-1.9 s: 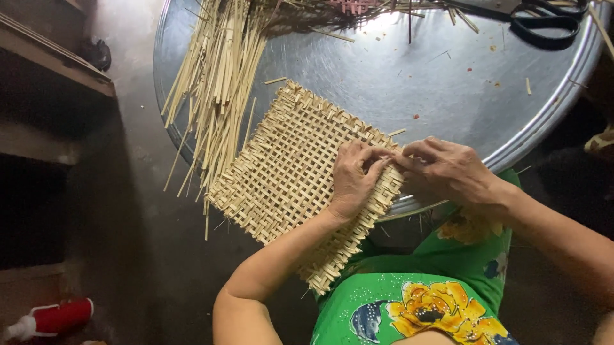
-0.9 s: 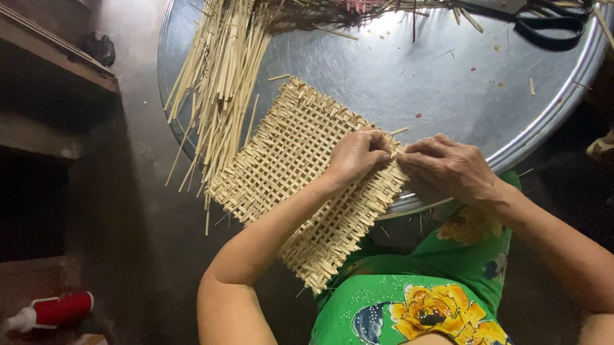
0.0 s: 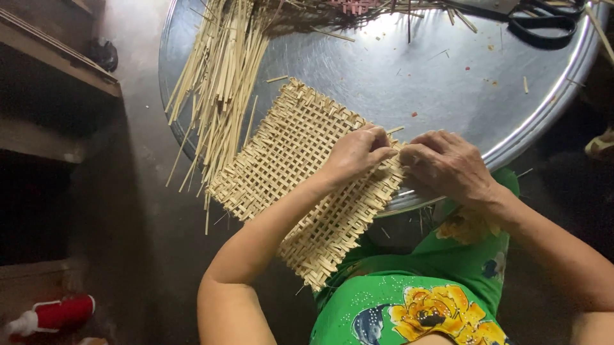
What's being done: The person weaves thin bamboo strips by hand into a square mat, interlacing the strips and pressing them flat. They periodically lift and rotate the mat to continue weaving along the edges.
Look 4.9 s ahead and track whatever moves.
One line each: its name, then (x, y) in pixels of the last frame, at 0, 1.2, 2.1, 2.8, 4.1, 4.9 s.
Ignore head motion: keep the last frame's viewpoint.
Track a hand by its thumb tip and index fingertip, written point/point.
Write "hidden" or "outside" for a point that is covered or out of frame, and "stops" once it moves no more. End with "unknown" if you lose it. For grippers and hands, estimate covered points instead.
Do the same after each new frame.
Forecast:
square woven bamboo mat: (305, 179) (298, 178) (262, 146) (260, 142) (305, 134) (297, 139)
left hand: (394, 155)/(387, 151) (373, 337)/(388, 307) (347, 209)/(357, 200) (354, 213)/(353, 197) (395, 204)/(390, 185) (369, 195)/(381, 200)
right hand: (403, 168)/(404, 152) (381, 152)/(385, 162) (368, 170)/(369, 169) (389, 165)/(385, 160) (403, 166)/(404, 163) (386, 186)/(388, 196)

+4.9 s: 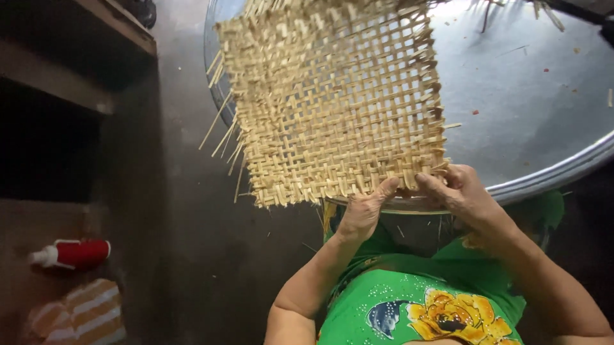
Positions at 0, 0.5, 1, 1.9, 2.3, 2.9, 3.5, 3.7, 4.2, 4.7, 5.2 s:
square woven bamboo mat: (338, 107) (365, 121) (356, 120) (364, 121) (368, 120) (432, 81) (451, 128) (452, 127) stops
left hand: (396, 185)/(406, 193) (402, 202)/(429, 199) (340, 214)/(332, 190) (289, 102)/(288, 77) (302, 84)/(294, 65) (339, 11)/(340, 12) (342, 152)/(333, 160) (359, 149)/(365, 140) (365, 139)/(368, 133) (367, 120)/(365, 112) (366, 125)/(368, 120)
right hand: (419, 180)/(416, 190) (441, 178)/(434, 191) (447, 174)/(446, 178) (449, 173)/(450, 181) (449, 175)/(451, 177) outside/(596, 89) (399, 231)/(398, 170) (400, 230)/(398, 170) (403, 211)/(392, 187) (405, 206)/(394, 186) (401, 203)/(392, 184)

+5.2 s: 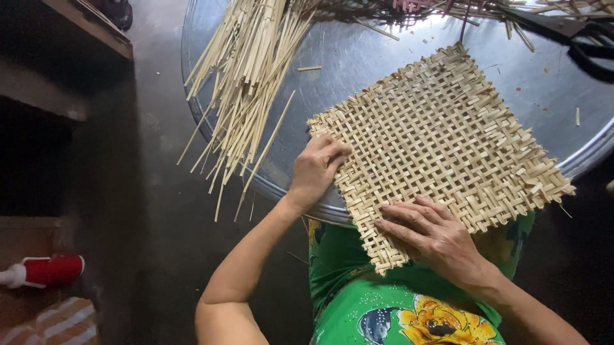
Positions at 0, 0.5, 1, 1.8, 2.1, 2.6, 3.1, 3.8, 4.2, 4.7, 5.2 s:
left hand: (348, 157)/(350, 153) (351, 166)/(350, 163) (348, 169)/(353, 151) (354, 173)/(355, 167) (354, 175)/(355, 172) (357, 169)/(348, 174) (354, 172)/(344, 176) (361, 185)/(366, 182) (365, 184)/(360, 183) (367, 188)/(357, 187) (361, 180)/(354, 184)

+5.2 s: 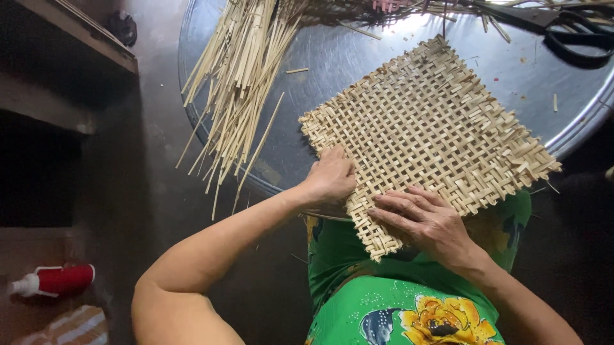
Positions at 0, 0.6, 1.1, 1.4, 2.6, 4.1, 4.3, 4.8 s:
square woven bamboo mat: (423, 145) (423, 144) (421, 145) (421, 144) (422, 142) (419, 149) (417, 161) (408, 124)
left hand: (354, 178)/(348, 182) (359, 183)/(348, 178) (363, 180)/(350, 172) (345, 172)/(337, 172) (343, 153)/(341, 155) (312, 139)/(321, 145) (336, 146)/(348, 148) (382, 200)/(378, 195)
right hand: (379, 220)/(368, 211) (384, 215)/(370, 208) (388, 220)/(368, 207) (406, 211)/(387, 200) (396, 220)/(379, 210) (394, 221)/(383, 214) (395, 228)/(385, 218) (474, 229)/(470, 224)

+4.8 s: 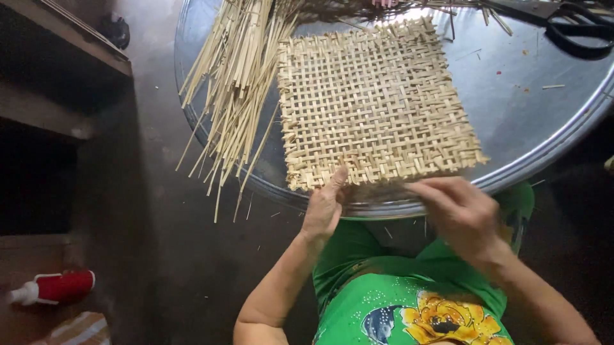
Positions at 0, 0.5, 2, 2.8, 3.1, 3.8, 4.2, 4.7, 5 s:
square woven bamboo mat: (372, 105) (332, 85) (331, 77) (325, 73) (324, 71) (322, 72) (323, 76) stops
left hand: (344, 171)/(352, 174) (328, 154)/(335, 159) (317, 131)/(336, 146) (300, 112)/(332, 132) (302, 107)/(333, 134) (290, 119)/(321, 146) (293, 133)/(327, 144) (294, 128)/(327, 145) (291, 133)/(322, 153)
right hand: (418, 193)/(410, 186) (325, 148)/(329, 140) (320, 138)/(317, 119) (318, 138)/(317, 127) (317, 134)/(317, 128) (314, 131)/(311, 138) (315, 139)/(311, 144) (312, 143)/(309, 145) (312, 143)/(308, 140)

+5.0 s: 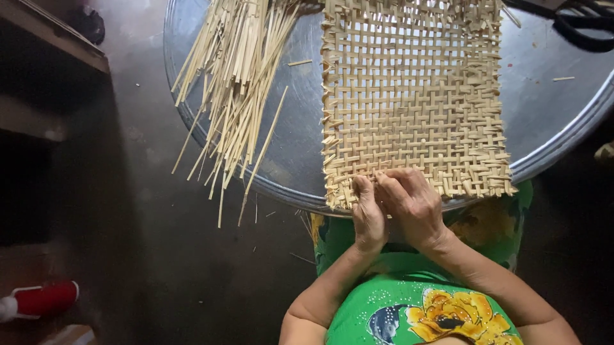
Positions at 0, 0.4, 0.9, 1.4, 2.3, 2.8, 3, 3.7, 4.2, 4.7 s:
square woven bamboo mat: (413, 103) (413, 106) (416, 100) (414, 101) (425, 102) (429, 102) (426, 101) (428, 97) (417, 94) (436, 97)
left hand: (361, 171)/(380, 186) (361, 168)/(378, 187) (361, 169)/(367, 182) (375, 174)/(380, 172) (387, 185)/(389, 181) (395, 180)/(399, 177) (395, 180)/(397, 181) (383, 180)/(385, 174) (377, 184)/(378, 178) (393, 181)/(396, 172)
right hand: (382, 186)/(379, 183) (376, 189)/(373, 185) (393, 193)/(384, 183) (411, 187)/(404, 171) (397, 177)/(401, 174) (411, 182)/(414, 173) (398, 177)/(408, 173) (430, 175)/(432, 162) (416, 167)/(421, 165) (420, 166)/(426, 160)

